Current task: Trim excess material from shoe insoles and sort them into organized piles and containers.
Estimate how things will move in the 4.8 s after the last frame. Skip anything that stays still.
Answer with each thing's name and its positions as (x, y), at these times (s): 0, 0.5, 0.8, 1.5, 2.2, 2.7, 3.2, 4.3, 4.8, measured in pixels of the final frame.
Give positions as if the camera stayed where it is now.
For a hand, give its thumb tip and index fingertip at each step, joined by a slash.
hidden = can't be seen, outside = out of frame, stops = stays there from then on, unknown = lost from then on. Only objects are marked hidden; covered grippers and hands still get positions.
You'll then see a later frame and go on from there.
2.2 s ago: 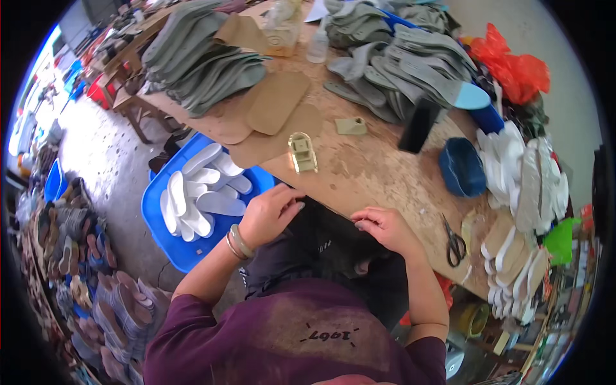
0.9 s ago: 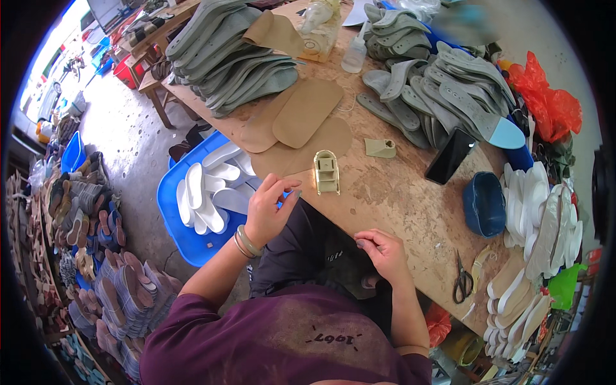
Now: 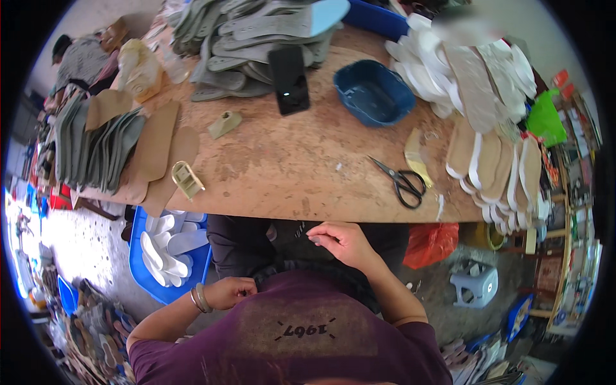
curved gold-and-white piece with pen marks: (415, 157) (415, 157) (413, 144) (377, 205) (347, 256) (361, 257) (191, 156) (206, 220) (208, 192)
plain curved gold-and-white piece: hidden hidden hidden hidden hidden hidden hidden (204, 231) (204, 199)
left hand: (252, 302)/(254, 299) (260, 299)/(261, 293) (273, 267)/(271, 262) (345, 217)/(362, 214) (349, 234)/(363, 242) (358, 245)/(361, 250) (182, 186)/(199, 166) (195, 256)/(197, 218) (194, 222)/(196, 194)
right hand: (317, 239)/(312, 234) (401, 183)/(401, 176) (406, 159)/(415, 147) (362, 239)/(373, 223) (364, 256)/(367, 253) (383, 265)/(388, 263) (343, 268)/(331, 267) (209, 250)/(210, 239) (206, 214)/(209, 211)

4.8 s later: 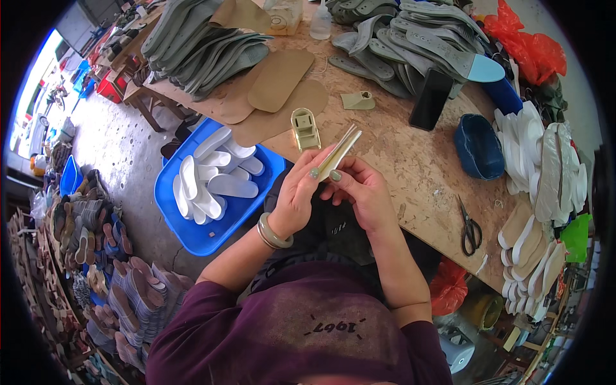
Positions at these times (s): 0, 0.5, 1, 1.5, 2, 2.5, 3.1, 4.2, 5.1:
black-handled scissors: (469, 228) (469, 228) (469, 228) (469, 228) (469, 228) (469, 228) (465, 223) (441, 233) (359, 221)
curved gold-and-white piece with pen marks: (335, 151) (343, 151) (355, 158) (380, 168) (365, 166) (377, 144) stops
plain curved gold-and-white piece: (341, 156) (350, 153) (368, 162) (395, 178) (486, 203) (418, 250) (398, 221) (404, 246) (291, 201)
left hand: (319, 172)/(333, 147) (326, 169)/(343, 151) (344, 175)/(359, 157) (369, 181)/(388, 161) (370, 184)/(384, 169) (423, 235)/(427, 222) (391, 231)/(397, 228) (402, 229)/(413, 231) (279, 208)/(290, 201)
right hand: (336, 171)/(333, 170) (344, 167)/(342, 171) (360, 176)/(355, 175) (399, 185)/(397, 185) (489, 217)/(492, 200) (438, 244)/(435, 235) (465, 236)/(471, 221) (424, 247)/(440, 212) (349, 238)/(344, 203)

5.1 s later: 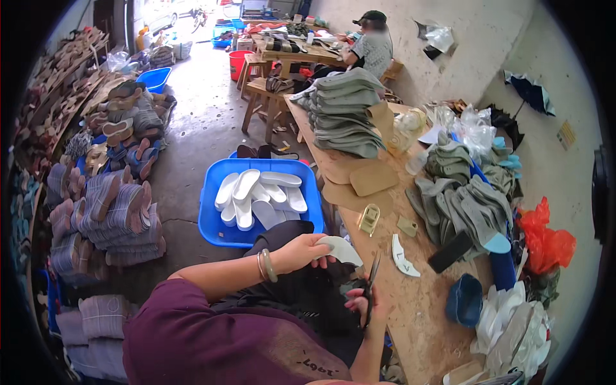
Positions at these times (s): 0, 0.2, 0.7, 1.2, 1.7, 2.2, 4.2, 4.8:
black-handled scissors: (369, 291) (357, 291) (349, 295) (358, 300) (357, 306) (362, 299) (331, 255) (330, 258)
plain curved gold-and-white piece: (340, 249) (330, 237) (353, 258) (363, 277) (364, 273) (362, 247) (305, 258) (305, 257)
left hand: (330, 247)/(337, 250) (318, 241)/(325, 242) (338, 259)/(348, 260) (349, 272)/(349, 277) (346, 276)/(352, 277) (348, 251)/(354, 253) (299, 265)/(313, 249) (301, 262)/(312, 249)
right hand: (358, 296)/(365, 275) (347, 306)/(351, 275) (365, 303)/(333, 288) (370, 313)/(343, 291) (373, 318)/(341, 299) (381, 310)/(342, 291) (313, 257)/(323, 242) (314, 265)/(320, 252)

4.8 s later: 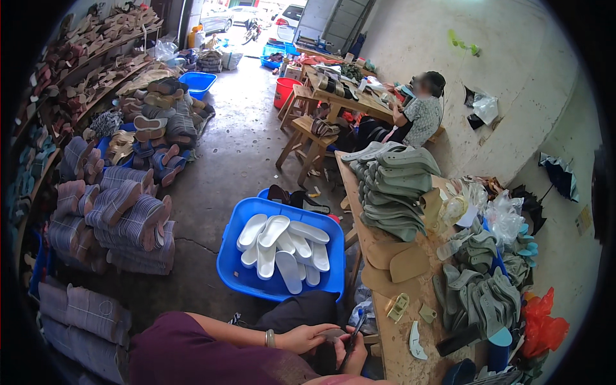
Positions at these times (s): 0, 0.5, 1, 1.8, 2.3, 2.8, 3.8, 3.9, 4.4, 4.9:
black-handled scissors: (353, 336) (362, 335) (360, 337) (361, 340) (362, 341) (360, 342) (354, 351) (358, 351) outside outside
plain curved gold-and-white piece: (332, 333) (344, 331) (344, 332) (338, 344) (342, 347) (340, 347) (346, 356) (349, 355) (403, 379) (431, 379)
left hand: (327, 338)/(339, 326) (330, 345)/(345, 332) (331, 344)/(346, 332) (329, 352)/(345, 339) (333, 353)/(348, 342) (334, 353)/(350, 342) (339, 358)/(350, 353) (341, 354)/(351, 350) (405, 369)/(407, 365) (434, 373)/(440, 371)

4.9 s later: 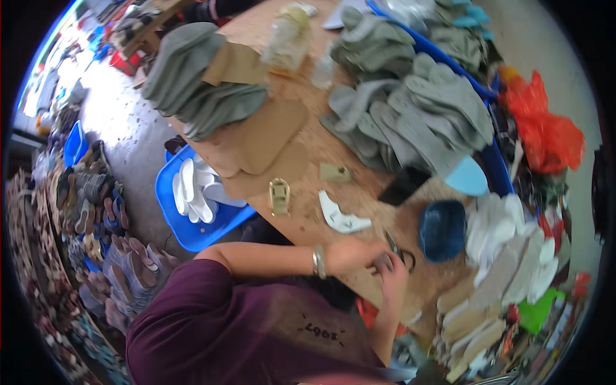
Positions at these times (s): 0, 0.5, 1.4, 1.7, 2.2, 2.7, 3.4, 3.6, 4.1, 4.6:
plain curved gold-and-white piece: (381, 261) (370, 239) hidden hidden hidden hidden hidden hidden hidden hidden
white shoe sole: hidden hidden hidden hidden hidden (92, 33) (129, 21) (117, 13) (125, 17) (129, 22)
stack of pink-bottomed striped soles: hidden hidden hidden hidden hidden (94, 37) (128, 25) (124, 21) (122, 19) (123, 16)
left hand: (373, 259)/(384, 251) (221, 297)/(207, 285) (182, 310)/(184, 307) (152, 302)/(154, 302) (116, 253)/(120, 255) (86, 210)/(87, 215) (105, 36)/(107, 33) (121, 24)/(122, 20) (128, 23)/(132, 22) (131, 24)/(136, 19)
right hand: (379, 260)/(379, 251) (374, 229)/(379, 211) (235, 195)/(236, 197) (171, 199)/(174, 198) (109, 170)/(112, 166) (89, 88)/(94, 87) (136, 30)/(141, 33) (133, 28)/(137, 31) (129, 30)/(134, 33) (126, 31)/(132, 32)

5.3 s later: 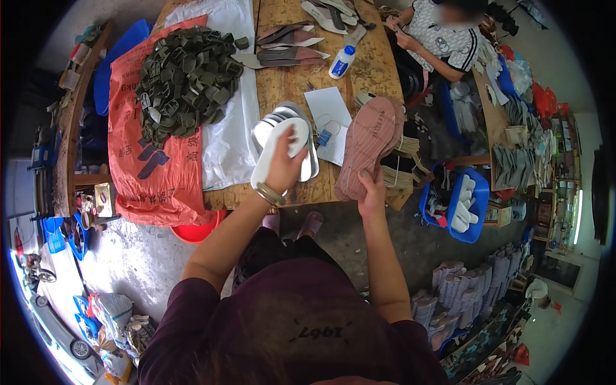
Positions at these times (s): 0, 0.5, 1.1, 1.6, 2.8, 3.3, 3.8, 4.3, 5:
stack of pink-bottomed striped soles: (370, 145) (360, 175) (352, 198) (348, 187) (384, 203) (421, 212) (437, 235) (411, 258) (373, 345)
left hand: (309, 153)/(293, 128) (351, 163)/(343, 137) (338, 179)/(351, 173) (330, 167)/(349, 166) (364, 178)/(365, 160) (394, 178)/(394, 161) (408, 193)/(405, 175) (381, 220)/(394, 218) (352, 291)/(362, 277)
right hand: (362, 172)/(369, 156) (364, 198)/(383, 170) (349, 214)/(368, 181) (330, 252)/(344, 217) (378, 243)/(396, 205) (409, 236)/(423, 202) (405, 250)/(438, 221) (421, 275)/(420, 246) (331, 318)/(367, 311)

